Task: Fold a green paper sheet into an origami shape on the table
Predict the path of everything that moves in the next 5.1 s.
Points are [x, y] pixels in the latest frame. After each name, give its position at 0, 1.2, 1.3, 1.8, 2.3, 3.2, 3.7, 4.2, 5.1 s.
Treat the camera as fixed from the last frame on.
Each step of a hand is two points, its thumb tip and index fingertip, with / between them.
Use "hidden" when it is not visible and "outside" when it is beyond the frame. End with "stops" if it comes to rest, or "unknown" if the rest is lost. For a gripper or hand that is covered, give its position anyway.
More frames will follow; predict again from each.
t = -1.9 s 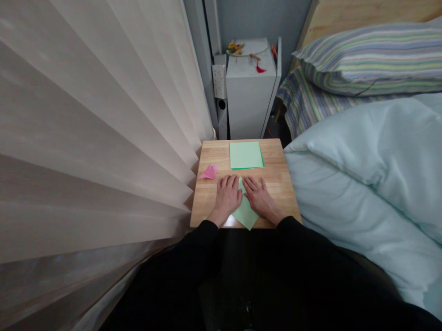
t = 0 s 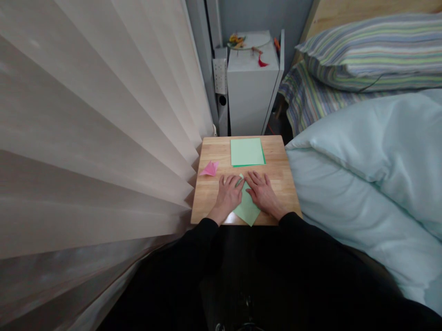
left hand: [240, 191]/[246, 182] [239, 190]/[244, 177] [239, 189]/[244, 178] [242, 188]/[245, 178] [239, 189]/[245, 177] [245, 191]/[244, 177] [238, 188]/[241, 174] [243, 190]/[250, 182] [235, 187]/[235, 189]
right hand: [248, 189]/[244, 178] [248, 189]/[243, 178] [248, 190]/[243, 177] [247, 190]/[243, 178] [250, 191]/[243, 181] [254, 197]/[248, 191] [244, 199]/[244, 183] [260, 181]/[259, 181] [252, 192]/[255, 181]

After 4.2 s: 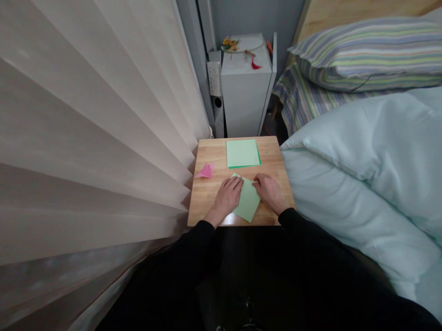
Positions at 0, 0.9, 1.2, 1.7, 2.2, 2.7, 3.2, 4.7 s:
left hand: [239, 191]/[246, 183] [231, 188]/[231, 190] [235, 194]/[243, 178] [245, 199]/[247, 181] [244, 195]/[245, 178] [245, 197]/[249, 180] unknown
right hand: [256, 182]/[255, 181] [248, 193]/[251, 182] [242, 196]/[246, 181] [249, 191]/[247, 177] stops

